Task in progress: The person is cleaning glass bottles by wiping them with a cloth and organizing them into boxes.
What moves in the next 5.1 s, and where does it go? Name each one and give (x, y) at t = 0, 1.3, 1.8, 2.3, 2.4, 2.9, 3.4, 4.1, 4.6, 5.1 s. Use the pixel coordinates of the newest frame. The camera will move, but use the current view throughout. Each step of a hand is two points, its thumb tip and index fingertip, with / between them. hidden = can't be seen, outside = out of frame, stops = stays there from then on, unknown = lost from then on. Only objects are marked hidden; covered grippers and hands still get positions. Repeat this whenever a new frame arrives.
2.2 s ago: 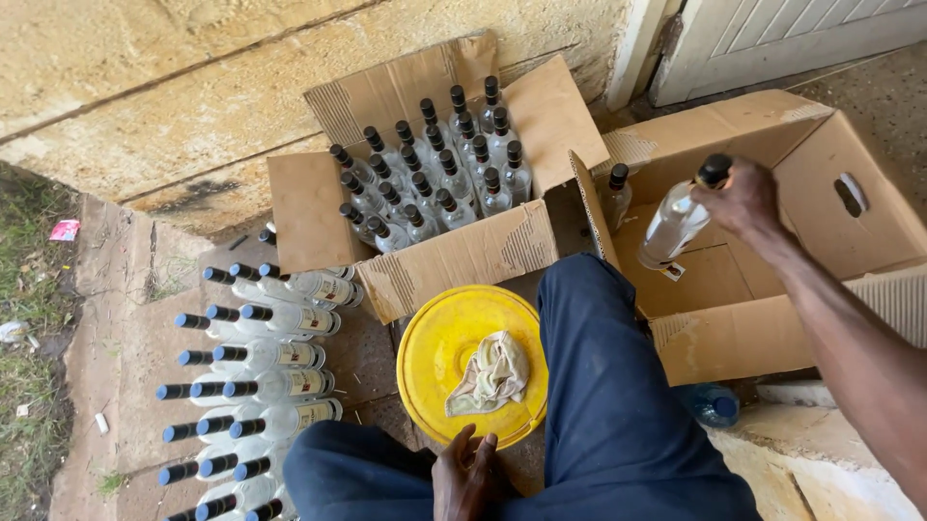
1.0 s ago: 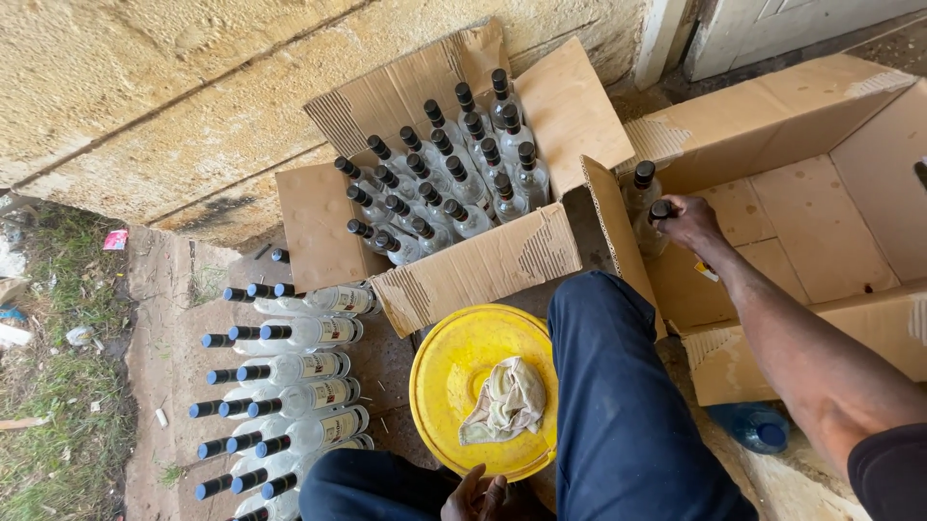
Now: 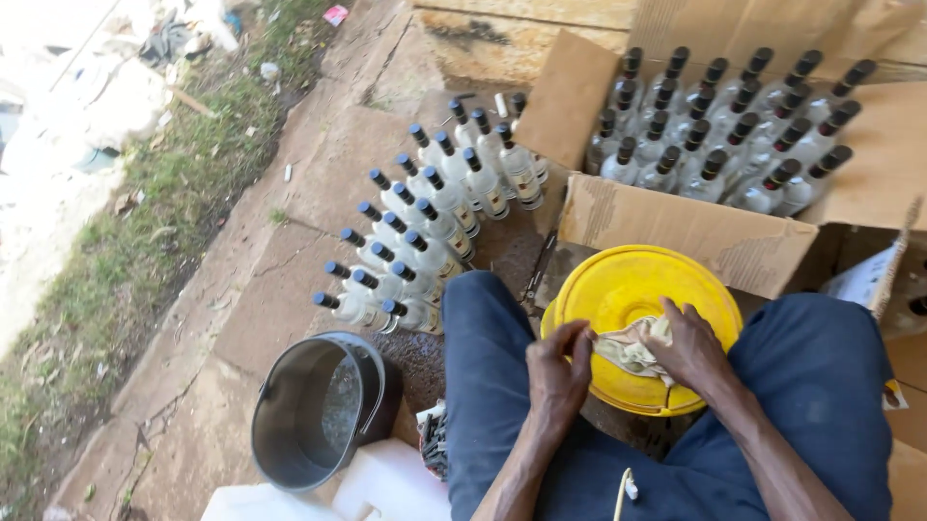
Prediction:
clear glass bottle with black cap: (417, 316) (414, 326) (400, 360) (500, 318) (570, 316) (704, 317) (666, 337) (672, 331) (677, 315) (664, 324)
cream wiping cloth: (634, 349) (631, 353) (621, 346) (649, 330) (672, 318) (776, 333) (673, 322) (678, 314) (701, 360) (706, 306)
left hand: (584, 334)/(582, 326) (408, 334)/(413, 328) (377, 346)/(367, 330) (459, 299)/(437, 245) (544, 294)/(534, 238) (722, 314)/(731, 253) (713, 340)/(708, 300) (730, 360)/(693, 282) (712, 351)/(680, 286) (717, 344)/(681, 279)
right hand: (652, 339)/(667, 300) (638, 364)/(644, 328) (646, 356)/(643, 326) (688, 319)/(698, 314) (728, 307)/(728, 310) (862, 315)/(835, 313) (667, 349)/(707, 283) (701, 277)/(672, 284) (739, 354)/(746, 333) (703, 356)/(746, 294)

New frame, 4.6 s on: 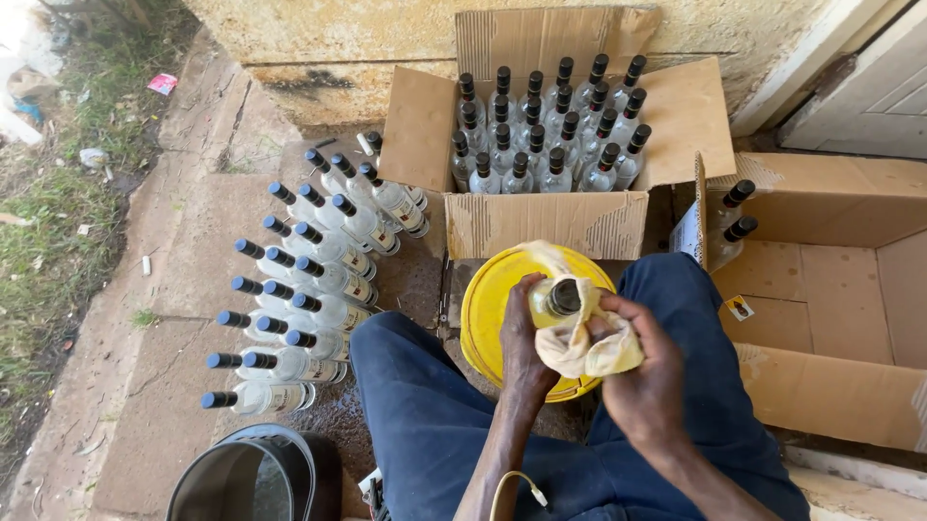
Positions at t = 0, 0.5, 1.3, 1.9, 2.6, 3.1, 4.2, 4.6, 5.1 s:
clear glass bottle with black cap: (549, 305) (541, 317) (547, 304) (547, 310) (546, 307) (557, 306) (486, 378) (494, 376) (504, 377)
cream wiping cloth: (585, 336) (564, 291) (519, 278) (577, 305) (582, 310) (576, 278) (525, 316) (496, 345) (517, 318)
left hand: (583, 328)/(542, 279) (585, 320)/(541, 273) (586, 326)/(542, 288) (591, 336)/(521, 273) (570, 337)/(523, 291) (575, 334)/(528, 286) (474, 393)/(449, 362) (498, 406)/(458, 350) (507, 413)/(459, 342)
right hand: (594, 326)/(597, 306) (556, 342)/(568, 279) (529, 283)/(533, 273) (567, 300)/(552, 290) (584, 303)/(571, 291) (585, 264)/(562, 276) (523, 302)/(527, 329) (497, 356)/(495, 345) (517, 321)/(516, 334)

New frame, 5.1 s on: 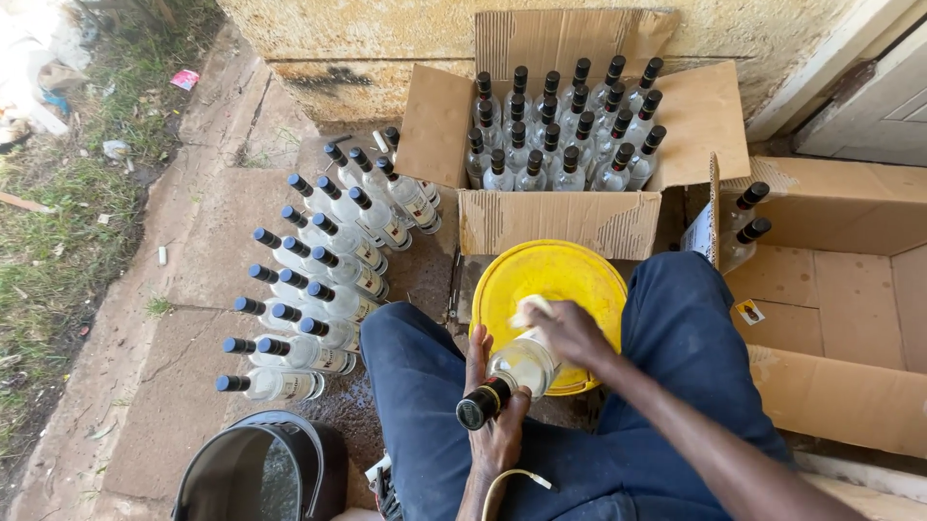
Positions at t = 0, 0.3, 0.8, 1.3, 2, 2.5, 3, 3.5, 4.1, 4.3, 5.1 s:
clear glass bottle with black cap: (521, 366) (520, 361) (516, 346) (509, 351) (520, 340) (523, 342) (514, 343) (525, 337) (506, 343) (513, 337) (521, 348)
cream wiping cloth: (533, 311) (512, 344) (558, 292) (541, 311) (496, 342) (565, 285) (523, 329) (570, 287) (522, 303) (542, 275) (528, 295)
left hand: (524, 401)/(478, 331) (520, 392)/(472, 334) (504, 364)/(473, 343) (499, 362)/(468, 343) (506, 381)/(474, 342) (533, 373)/(493, 348) (513, 371)/(464, 340) (529, 372)/(476, 340) (505, 367)/(470, 337) (512, 376)/(476, 336) (519, 385)/(486, 346)
right hand: (533, 314)/(531, 327) (519, 356)/(509, 331) (559, 294)/(552, 308) (543, 306)/(547, 312) (489, 366)/(487, 333) (561, 270)/(574, 278) (524, 352)/(523, 341) (570, 277)/(580, 280) (525, 307)/(534, 317) (545, 272)/(552, 276) (534, 297)/(543, 309)

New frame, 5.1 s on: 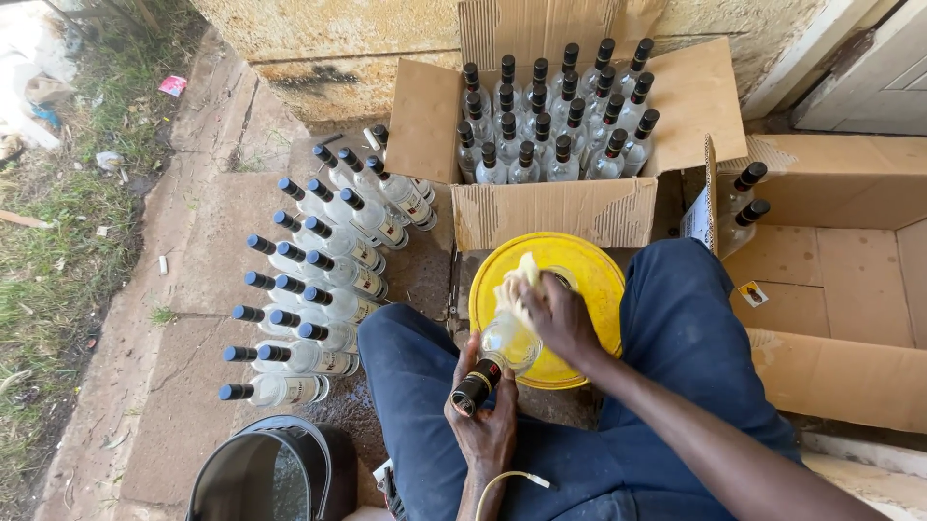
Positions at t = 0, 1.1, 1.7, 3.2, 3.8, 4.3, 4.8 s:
clear glass bottle with black cap: (511, 342) (523, 333) (504, 338) (533, 374) (539, 364) (568, 359) (586, 302)
cream wiping cloth: (519, 287) (541, 268) (533, 319) (569, 295) (562, 284) stops
left hand: (511, 378)/(476, 340) (518, 373)/(490, 350) (505, 369)/(472, 351) (522, 433)/(509, 387) (547, 389)/(521, 333) (593, 396)/(536, 301) (545, 382)/(509, 358)
right hand: (524, 289)/(534, 300) (556, 268)/(564, 272) (530, 372)/(536, 350) (574, 301)/(564, 298) (570, 322)/(559, 288) (567, 398)/(567, 349) (621, 266)/(644, 256)

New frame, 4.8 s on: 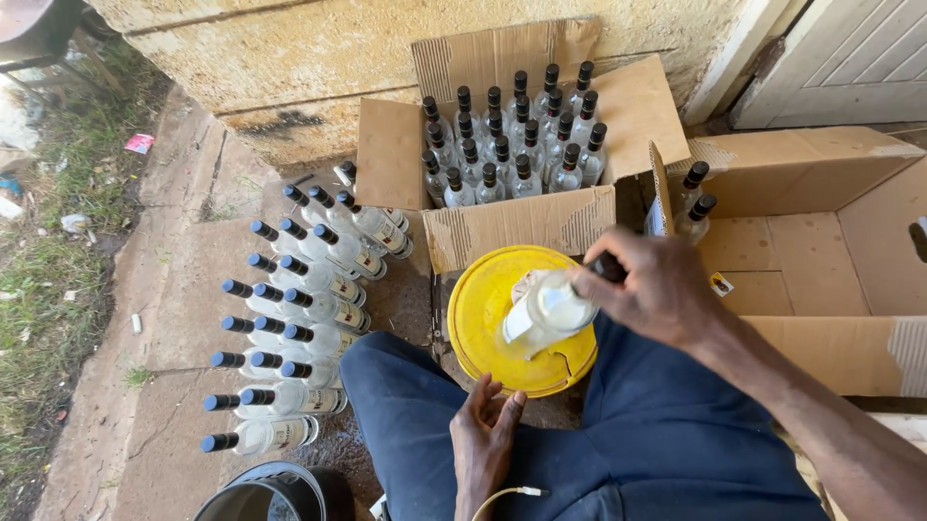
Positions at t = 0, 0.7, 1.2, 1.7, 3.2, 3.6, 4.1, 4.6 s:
clear glass bottle with black cap: (550, 310) (820, 192) (725, 240) (690, 242) hidden (693, 257) stops
left hand: (524, 393)/(489, 375) (523, 381)/(497, 367) (517, 389)/(489, 377) (517, 385)/(490, 374) (345, 368)/(343, 358) (325, 375)/(309, 361) (314, 378)/(299, 369) (334, 397)/(327, 386)
right hand: (577, 273)/(597, 262) (917, 114)/outside (756, 217)/(771, 209) (706, 232)/(707, 222) (537, 367)/(536, 351) stops

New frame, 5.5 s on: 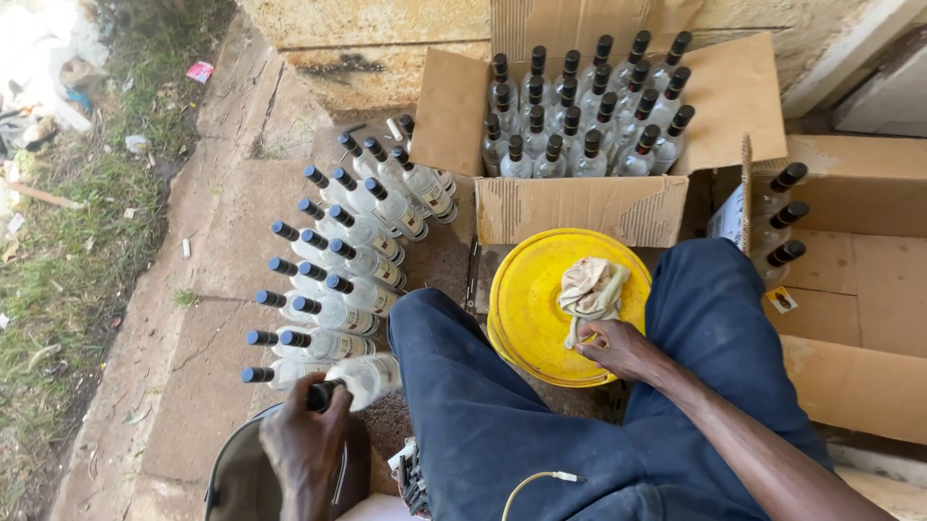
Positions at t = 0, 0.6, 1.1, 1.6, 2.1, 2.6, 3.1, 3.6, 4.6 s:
clear glass bottle with black cap: (362, 381) (521, 320) (562, 299) (559, 296) (548, 293) (553, 295) (562, 301) (558, 303) (576, 297)
cream wiping cloth: (592, 291) (592, 291) (595, 292) (586, 296) (644, 274) (565, 256) (511, 263) (586, 319) (551, 343)
left hand: (339, 389)/(322, 378) (494, 302)/(469, 267) (574, 300)/(558, 264) (592, 292)/(560, 272) (598, 311)/(523, 262) (587, 309)/(532, 264) (593, 328)/(540, 276) (581, 324)/(534, 271) (589, 331)/(548, 281)
right hand: (583, 352)/(581, 340) (592, 347)/(589, 334) (609, 313)/(609, 280) (598, 310)/(589, 283) (677, 292)/(678, 256) (591, 281)/(595, 261) (531, 250)/(515, 227) (583, 327)/(592, 284) (526, 302)/(536, 311)

